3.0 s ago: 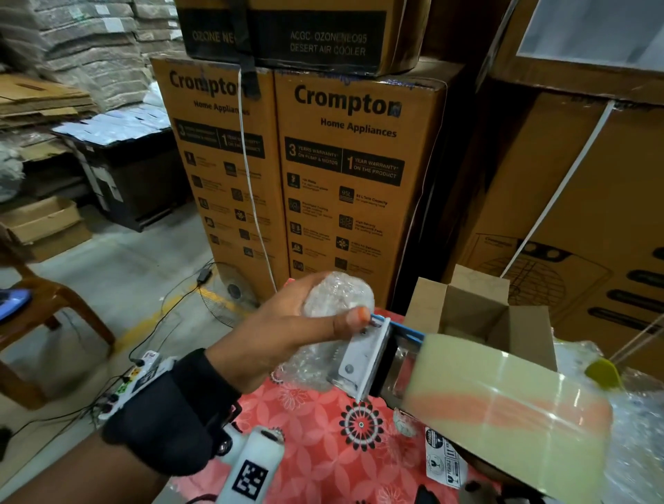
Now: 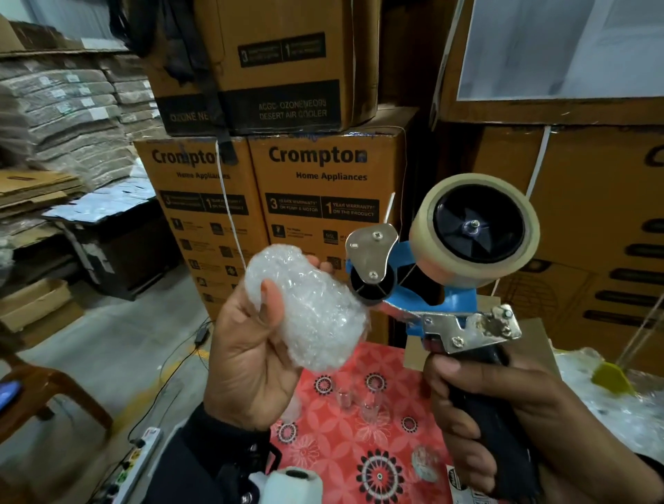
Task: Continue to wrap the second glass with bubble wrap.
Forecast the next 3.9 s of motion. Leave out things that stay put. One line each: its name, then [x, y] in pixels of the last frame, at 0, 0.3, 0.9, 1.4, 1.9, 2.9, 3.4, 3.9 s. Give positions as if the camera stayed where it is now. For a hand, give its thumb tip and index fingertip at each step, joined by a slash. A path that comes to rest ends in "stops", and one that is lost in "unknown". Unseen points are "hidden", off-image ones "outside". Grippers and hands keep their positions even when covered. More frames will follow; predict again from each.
bubble-wrapped glass: [308, 307] [276, 268] [346, 286] [337, 310] [346, 359] hidden hidden hidden
blue tape dispenser: [451, 291] [452, 294] [488, 280] [469, 296] [442, 303] hidden hidden hidden
left hand: [277, 280]/[298, 262] [244, 242]/[232, 221] [380, 317]/[320, 273] [356, 336]/[339, 264] [330, 319]/[328, 275] unknown
right hand: [355, 356]/[381, 366] [442, 377]/[452, 389] [409, 347]/[424, 393] [403, 385]/[410, 393] [388, 424]/[395, 408] unknown

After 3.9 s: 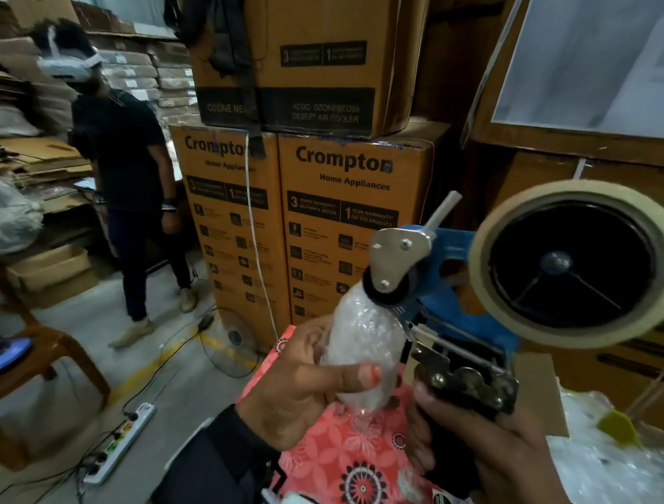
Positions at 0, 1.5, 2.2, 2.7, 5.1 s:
bubble-wrapped glass: hidden [329, 316] [342, 277] [384, 334] [362, 299]
blue tape dispenser: hidden [467, 346] [487, 345] [512, 314] [534, 333]

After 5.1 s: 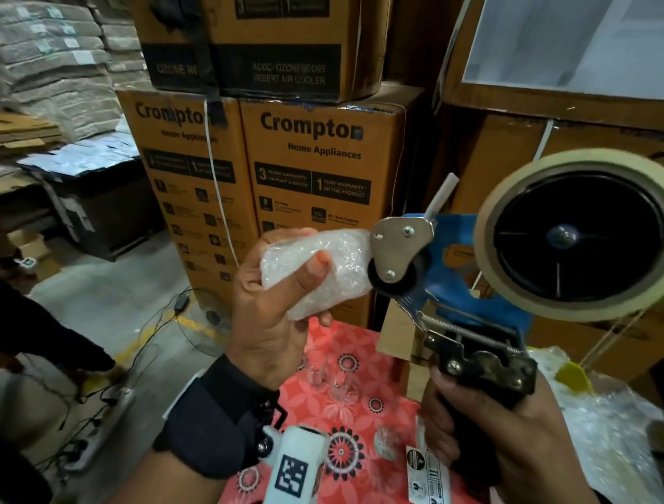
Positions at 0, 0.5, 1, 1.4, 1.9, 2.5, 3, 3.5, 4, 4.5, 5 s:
bubble-wrapped glass: [316, 270] [313, 268] [309, 265] [317, 233] [283, 288] [276, 316] [304, 321] [298, 330] [297, 358] [288, 355] [281, 342]
blue tape dispenser: [493, 296] [470, 330] [450, 360] [383, 385] [364, 440] [373, 467] [339, 443] stops

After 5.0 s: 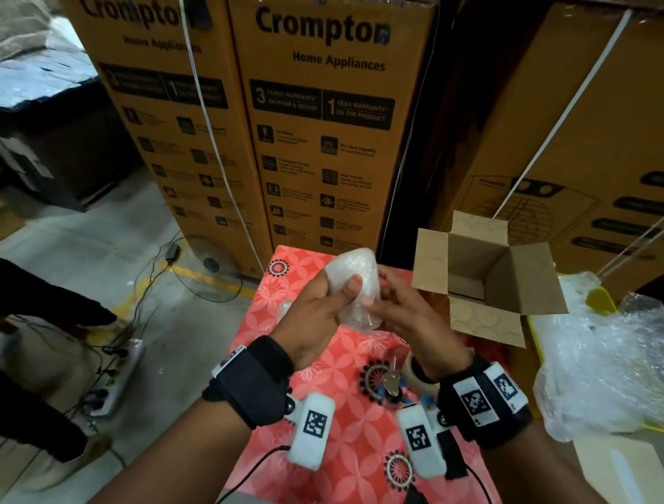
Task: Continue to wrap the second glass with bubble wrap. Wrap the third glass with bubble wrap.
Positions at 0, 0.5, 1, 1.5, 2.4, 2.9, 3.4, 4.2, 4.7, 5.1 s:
bubble-wrapped glass: [354, 286] [320, 345] [294, 369] [289, 352] [281, 354] [274, 356] stops
blue tape dispenser: [407, 382] [407, 382] [407, 382] [407, 382] [407, 382] [407, 382] [407, 382] [407, 382] [407, 382] [421, 387]
clear drinking glass: [347, 312] [347, 312] [347, 312] [347, 312] [347, 312] [347, 312] [349, 309] [328, 381] [363, 416] [373, 418]
left hand: [358, 279]/[358, 266] [307, 326]/[320, 336] [279, 363]/[288, 375] [248, 392]/[256, 397] [244, 389]/[250, 393] [249, 385]/[253, 385] [274, 378]/[278, 385] [334, 406]/[323, 359] [370, 441]/[382, 402] [377, 446]/[392, 409]
right hand: [358, 298]/[360, 262] [310, 361]/[305, 325] [285, 386]/[304, 352] [293, 365]/[291, 336] [279, 370]/[289, 338] [271, 377]/[290, 333] [340, 324]/[346, 304] [347, 399]/[339, 401] [398, 424]/[398, 397] [422, 432]/[440, 422]

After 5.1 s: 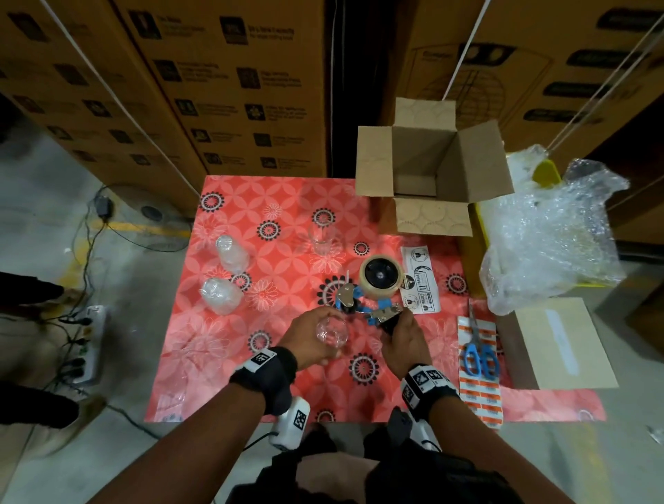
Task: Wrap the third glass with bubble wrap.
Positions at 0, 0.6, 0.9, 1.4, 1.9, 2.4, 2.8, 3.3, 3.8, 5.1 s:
blue tape dispenser: [375, 294] [419, 291] [423, 292] [428, 294] stops
clear drinking glass: [332, 331] [351, 324] [354, 321] [357, 313] [356, 318] stops
small piece of bubble wrap: hidden hidden hidden hidden hidden hidden [510, 154] [549, 130] [557, 142] [457, 221]
small open cardboard box: [428, 166] [428, 166] [428, 166] [428, 166] [428, 166] [428, 166] [428, 166] [428, 166] [423, 170] [399, 172]
left hand: [337, 356]/[347, 320] [358, 347]/[367, 313] [364, 347]/[362, 302] [378, 332]/[351, 286] [430, 284]/[427, 271] [437, 292]/[442, 282] [430, 277]/[433, 263] [435, 243]/[443, 235] [425, 231]/[426, 226] [418, 248]/[411, 213]
right hand: [382, 333]/[398, 320] [422, 330]/[436, 322] [418, 333]/[441, 323] [419, 321]/[423, 298] [573, 171]/[567, 161] [504, 147]/[492, 144] [508, 163]/[514, 156] [559, 136]/[546, 123] [561, 138]/[555, 132] [459, 230]/[464, 195]

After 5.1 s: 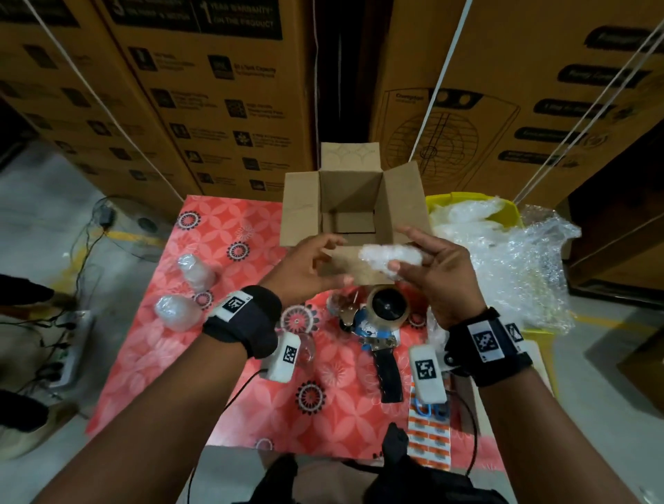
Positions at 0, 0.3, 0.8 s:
small piece of bubble wrap: [390, 258] [321, 290] [300, 338]
left hand: [352, 281]/[350, 247] [312, 301]/[312, 277] [289, 362]/[285, 314]
right hand: [391, 267]/[398, 233] [322, 299]/[324, 286] [312, 341]/[294, 330]

